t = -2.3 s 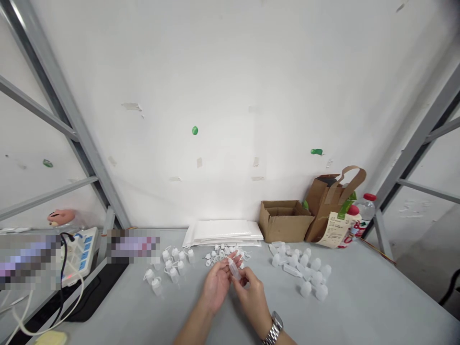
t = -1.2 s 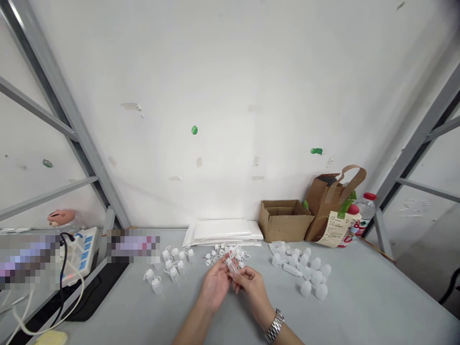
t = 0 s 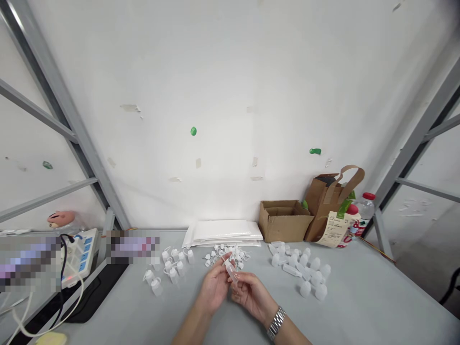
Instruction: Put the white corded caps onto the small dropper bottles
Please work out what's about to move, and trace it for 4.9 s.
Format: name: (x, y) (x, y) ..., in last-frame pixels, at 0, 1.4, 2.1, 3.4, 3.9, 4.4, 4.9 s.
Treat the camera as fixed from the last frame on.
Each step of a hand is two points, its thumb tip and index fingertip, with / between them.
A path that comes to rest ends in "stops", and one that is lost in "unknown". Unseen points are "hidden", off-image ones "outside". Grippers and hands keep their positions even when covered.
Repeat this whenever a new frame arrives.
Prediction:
small translucent dropper bottle: (231, 269) (218, 259) (215, 259) (234, 272) stops
left hand: (229, 268)/(231, 255) (223, 255)/(219, 251) (222, 255)/(214, 249) (236, 274)/(235, 257) (230, 276)/(235, 256) stops
right hand: (234, 274)/(230, 281) (244, 264)/(242, 263) (246, 268)/(244, 269) (241, 264)/(239, 265) (243, 269)/(239, 272) (242, 267)/(240, 271) (243, 270)/(240, 274)

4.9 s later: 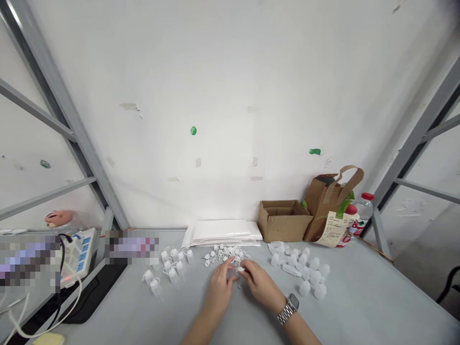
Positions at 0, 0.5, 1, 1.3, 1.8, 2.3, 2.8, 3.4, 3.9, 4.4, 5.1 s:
small translucent dropper bottle: (233, 273) (236, 268) (234, 270) (235, 271) (236, 269) (238, 268) (240, 270) (240, 271) (240, 273) (239, 270) (140, 319)
white corded cap: (240, 269) (239, 263) (236, 265) (237, 261) (237, 259) (242, 263) (244, 266) (244, 267) (244, 268) (242, 265) (140, 313)
left hand: (230, 277)/(234, 258) (236, 270)/(237, 260) (240, 267)/(238, 262) (239, 265)/(242, 265) (238, 263)/(240, 265) (243, 268)/(243, 261) (246, 272)/(245, 263) (246, 272)/(245, 263) (245, 273)/(245, 264) (245, 270)/(244, 262) (149, 317)/(147, 313)
right hand: (243, 270)/(240, 274) (245, 255)/(245, 272) (235, 274)/(233, 264) (250, 256)/(251, 266) (256, 252)/(258, 264) (254, 252)/(250, 258) (254, 252)/(248, 261) (253, 253)/(247, 262) (249, 256)/(249, 268) (248, 256)/(245, 259) (181, 302)/(174, 286)

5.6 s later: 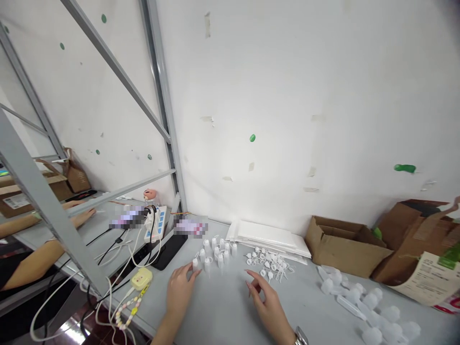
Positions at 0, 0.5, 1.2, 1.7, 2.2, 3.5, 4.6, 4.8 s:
small translucent dropper bottle: (372, 336) (372, 336) (372, 336) (372, 336) (372, 336) (299, 273) (277, 279) (277, 278)
left hand: (198, 269)/(195, 266) (172, 261)/(172, 246) (172, 254)/(168, 238) (176, 249)/(172, 236) (273, 285)/(276, 287) (272, 261)/(273, 264) stops
right hand: (250, 283)/(245, 272) (250, 285)/(246, 274) (251, 285)/(246, 273) (258, 287)/(252, 273) (341, 329)/(338, 318) (295, 268)/(291, 271) (270, 278)/(270, 289) (271, 278)/(271, 289)

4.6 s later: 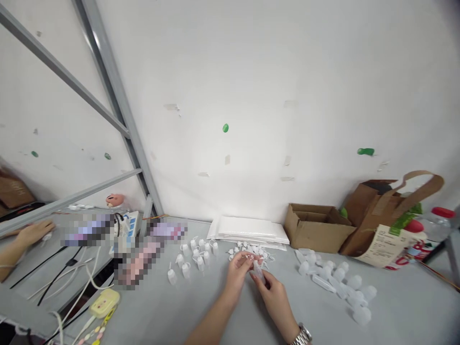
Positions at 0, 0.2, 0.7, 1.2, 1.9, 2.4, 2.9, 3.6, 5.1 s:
left hand: (255, 257)/(253, 257) (255, 257)/(254, 256) (221, 253)/(224, 252) (146, 263)/(148, 260) (144, 261)/(147, 256) (243, 252)/(243, 257) (253, 259)/(251, 260) (251, 264)/(257, 262) (252, 269)/(261, 265)
right hand: (252, 273)/(253, 283) (253, 273)/(254, 283) (250, 276)/(252, 287) (249, 279)/(256, 293) (248, 281)/(253, 292) (250, 279)/(247, 279) (251, 277)/(251, 286) (250, 274)/(253, 280) (255, 276)/(253, 278)

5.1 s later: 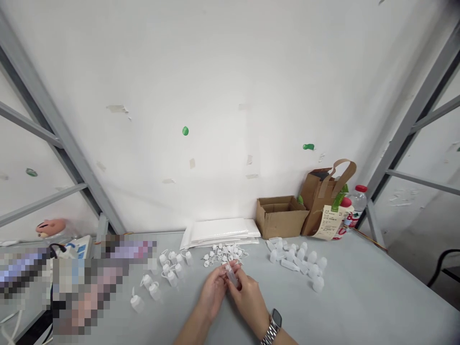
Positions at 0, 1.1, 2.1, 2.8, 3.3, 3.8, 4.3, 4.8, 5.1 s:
small translucent dropper bottle: (231, 275) (227, 276) (227, 277) (227, 277) (227, 277) (213, 264) (206, 262) (210, 265) (211, 265)
left hand: (226, 269)/(234, 263) (226, 269)/(233, 255) (229, 262)/(233, 264) (228, 259)/(234, 263) (228, 260)/(235, 265) (213, 255)/(214, 251) (204, 254)/(206, 251) (211, 256)/(213, 256) (210, 256)/(214, 256)
right hand: (229, 276)/(229, 278) (221, 280)/(231, 287) (226, 275)/(227, 291) (228, 273)/(225, 292) (227, 274)/(226, 292) (237, 259)/(234, 264) (220, 271)/(220, 268) stops

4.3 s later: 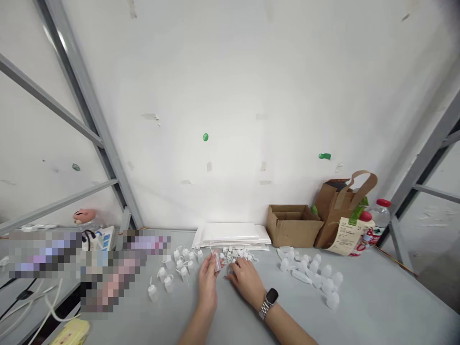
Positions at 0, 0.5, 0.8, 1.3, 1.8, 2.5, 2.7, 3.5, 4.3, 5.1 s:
small translucent dropper bottle: (217, 263) (221, 265) (222, 266) (221, 265) (232, 268) (238, 274) (237, 275) (237, 277) (237, 275) (241, 273)
white corded cap: hidden (231, 266) (230, 267) (236, 261) (239, 262) (243, 267) stops
left hand: (216, 254)/(217, 252) (222, 256)/(224, 257) (222, 257)/(225, 257) (222, 257)/(224, 255) (238, 267)/(237, 262) (241, 273)/(244, 270) (241, 275)/(242, 269) (240, 277)/(241, 265) (236, 276)/(239, 263) (237, 274)/(242, 269)
right hand: (229, 274)/(229, 271) (233, 272)/(229, 272) (231, 275)/(227, 272) (240, 264)/(232, 261) (245, 261)/(243, 258) (242, 265)/(242, 267) (242, 265)/(246, 270) (244, 268)/(246, 279) (242, 266)/(246, 280) (242, 262)/(247, 278)

